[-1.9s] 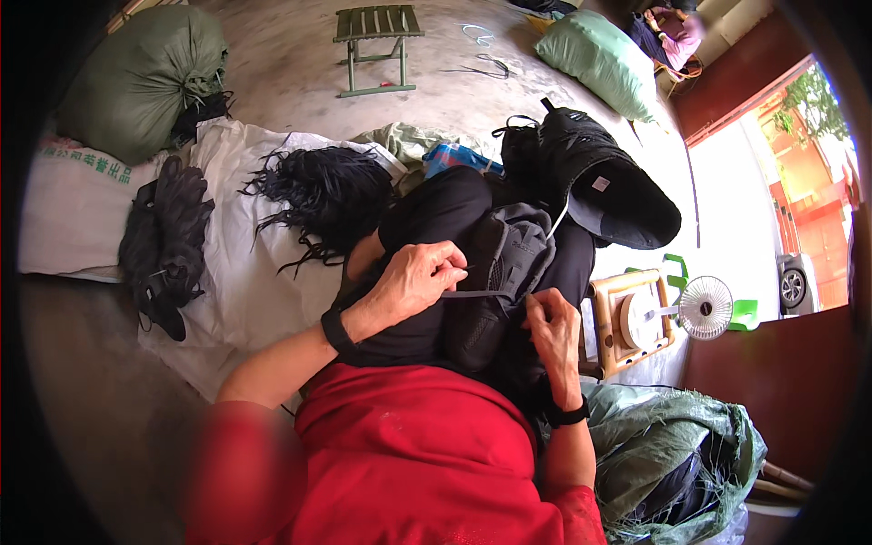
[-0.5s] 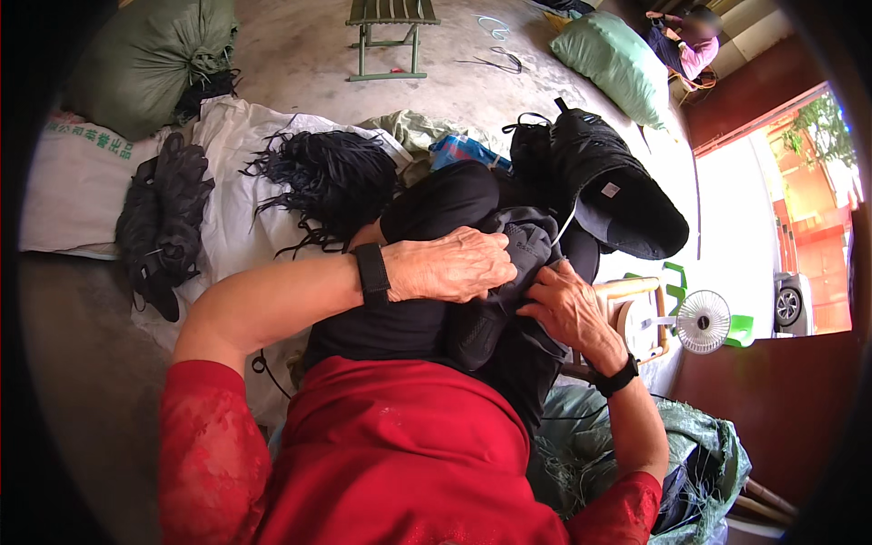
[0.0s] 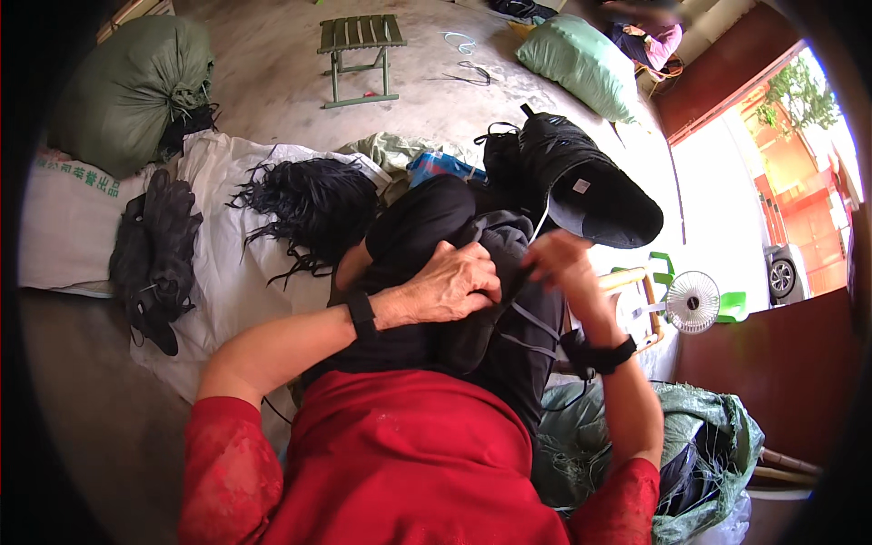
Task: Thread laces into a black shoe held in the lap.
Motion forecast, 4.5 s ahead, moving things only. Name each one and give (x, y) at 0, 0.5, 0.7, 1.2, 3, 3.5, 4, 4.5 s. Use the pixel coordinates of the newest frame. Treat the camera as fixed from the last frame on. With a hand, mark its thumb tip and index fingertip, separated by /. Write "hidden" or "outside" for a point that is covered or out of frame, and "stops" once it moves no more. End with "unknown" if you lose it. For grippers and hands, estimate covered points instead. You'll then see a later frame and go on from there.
black shoelace: (522, 302) (589, 294) (552, 293) (521, 290) (552, 291) (475, 281) (484, 289) (477, 287)
left hand: (488, 306)/(489, 303) (486, 315)/(490, 303) (466, 303)/(479, 290) (455, 284)/(451, 274) (449, 184)/(456, 187) (195, 157)/(198, 154) (340, 212)/(344, 208) (443, 281)/(442, 273)
right hand: (552, 247)/(545, 255) (848, 309)/(846, 299) (732, 306)/(723, 305) (549, 300)/(544, 294) unknown

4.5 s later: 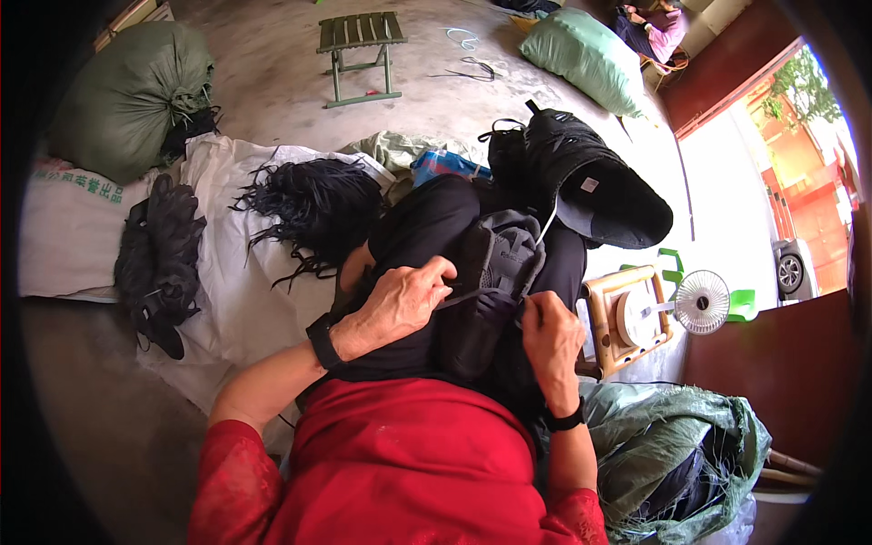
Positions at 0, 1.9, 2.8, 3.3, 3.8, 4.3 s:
black shoelace: (482, 292) (529, 307) (533, 298) (535, 294) (512, 289) (528, 290)
left hand: (447, 286)/(446, 278) (495, 296)/(498, 282) (515, 311)/(548, 295) (484, 273)/(485, 268) (503, 267)/(493, 271) (487, 296)/(501, 272)
right hand: (528, 300)/(535, 304) (532, 255)/(529, 266) unknown

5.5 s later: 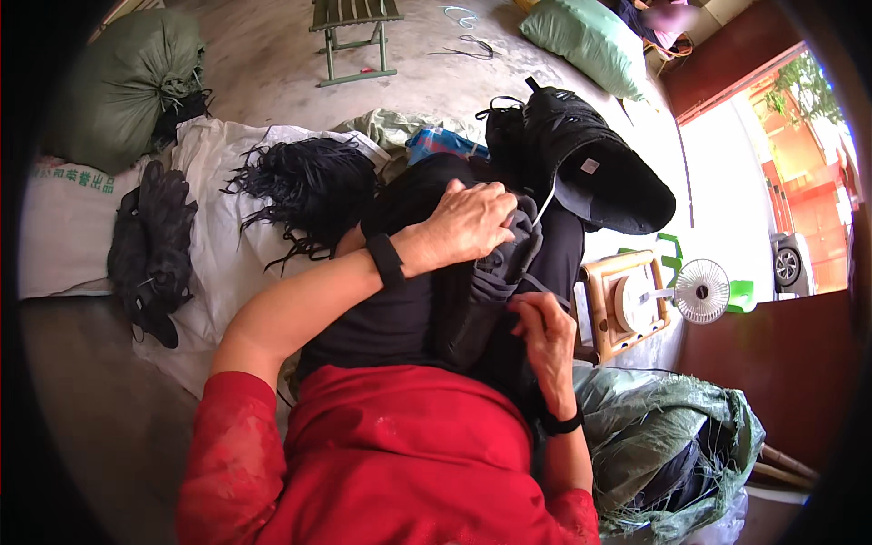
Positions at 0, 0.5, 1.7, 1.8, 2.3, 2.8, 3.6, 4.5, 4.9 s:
black shoelace: (518, 282) (497, 281) (494, 275) (494, 274) (493, 275) (493, 273) (493, 273) (491, 268) (544, 276)
left hand: (507, 232)/(498, 215) (507, 239)/(510, 222) (520, 243)/(493, 236) (521, 243)/(493, 234) (520, 243)/(490, 234) (517, 244)/(494, 235) (515, 239)/(503, 240) (513, 239)/(491, 238) (515, 233)/(495, 235)
right hand: (522, 303)/(519, 300) (511, 289)/(517, 289) (506, 283)/(510, 283) (508, 280)/(512, 282) (511, 277)/(518, 280) (514, 275)/(514, 276) (512, 270)/(515, 274) (502, 269)/(507, 263) (481, 265)/(495, 259)

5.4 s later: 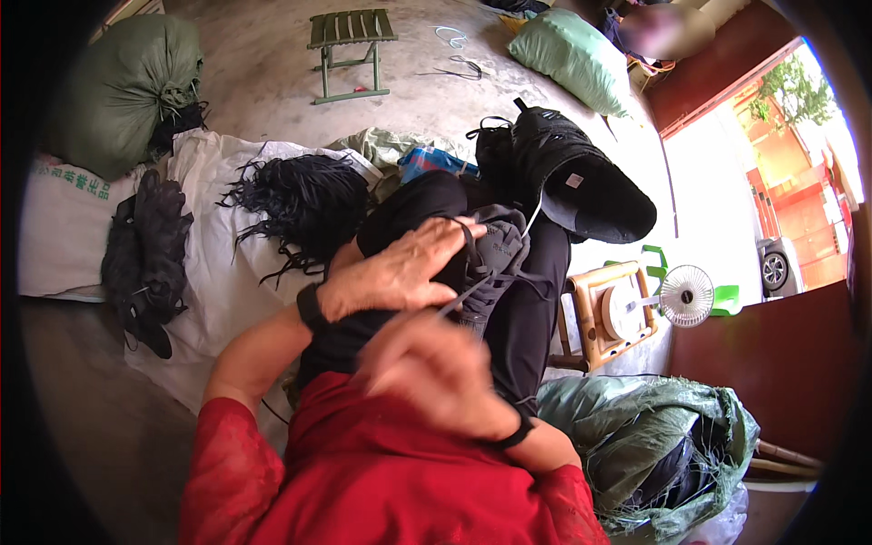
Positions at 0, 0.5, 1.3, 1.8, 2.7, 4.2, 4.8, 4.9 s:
black shoelace: (477, 286) (425, 254) (480, 278) (490, 275) (469, 275) (418, 258) (486, 284) (485, 283)
left hand: (455, 289)/(480, 230) (284, 180)/(304, 200) (462, 287)/(466, 264) (480, 270)/(474, 264) (444, 284)/(445, 266) (138, 155)/(156, 136) (471, 265)/(480, 266) (467, 265)/(472, 266)
right hand: (377, 366)/(384, 367) (490, 385)/(486, 372) (499, 299)/(509, 289) (502, 293)/(502, 289) (511, 253)/(515, 233) (511, 243)/(502, 224) stops

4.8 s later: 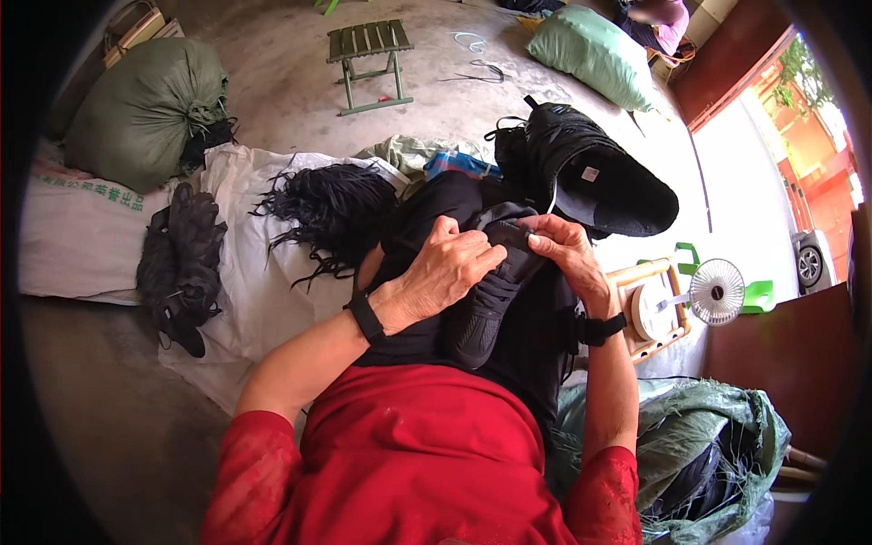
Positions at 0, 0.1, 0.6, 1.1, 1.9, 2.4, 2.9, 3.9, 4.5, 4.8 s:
black shoelace: (499, 281) (498, 280) (497, 287) (502, 287) (536, 276) (527, 279) (518, 277) (491, 270) stops
left hand: (484, 262)/(492, 262) (480, 262)/(485, 263) (492, 270)/(489, 272) (502, 269)/(530, 204) (488, 269)/(499, 216) (437, 198)/(472, 208) (438, 284)/(452, 250) (253, 138)/(259, 133) (355, 199)/(358, 190) (471, 262)/(466, 257)
right hand: (529, 239)/(520, 225) (529, 239)/(521, 225) (526, 241)/(518, 229) (538, 246)/(525, 233) (614, 283)/(591, 296) (657, 323)/(652, 318) (639, 312)/(641, 287) (670, 310)/(669, 302) (536, 287)/(534, 288) (529, 280)/(536, 282)

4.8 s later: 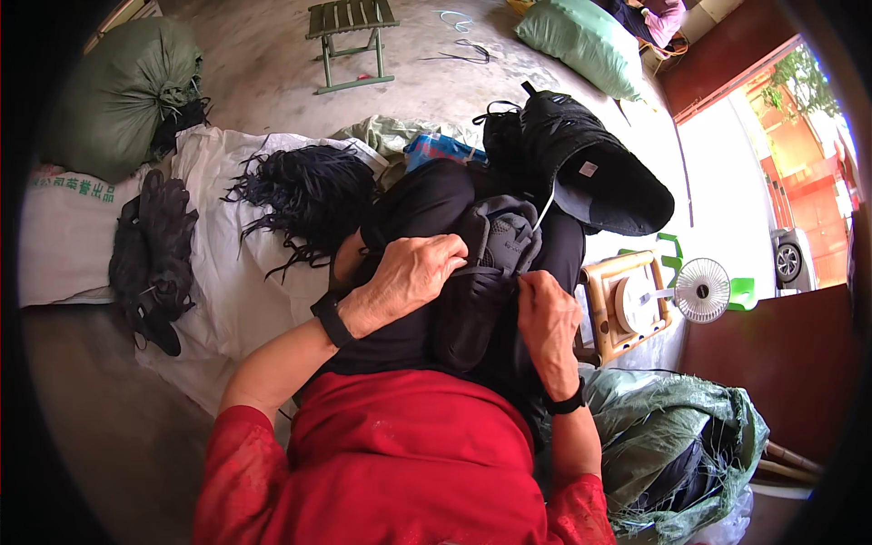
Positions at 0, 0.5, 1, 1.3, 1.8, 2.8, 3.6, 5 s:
black shoelace: (484, 272) (488, 273) (515, 283) (488, 287) (493, 269) (549, 259) (529, 279) (686, 227)
left hand: (462, 261)/(457, 255) (460, 254)/(458, 254) (476, 287)/(472, 284) (475, 268)/(474, 261) (465, 255)/(467, 255) (514, 294)/(511, 279) (491, 260)/(472, 251) (573, 244)/(579, 227)
right hand: (521, 279)/(529, 281) (520, 285)/(526, 289) (522, 284)/(525, 290) (523, 289)/(521, 252) (518, 293)/(525, 277) (626, 215)/(614, 216) (611, 272)/(605, 275) unknown

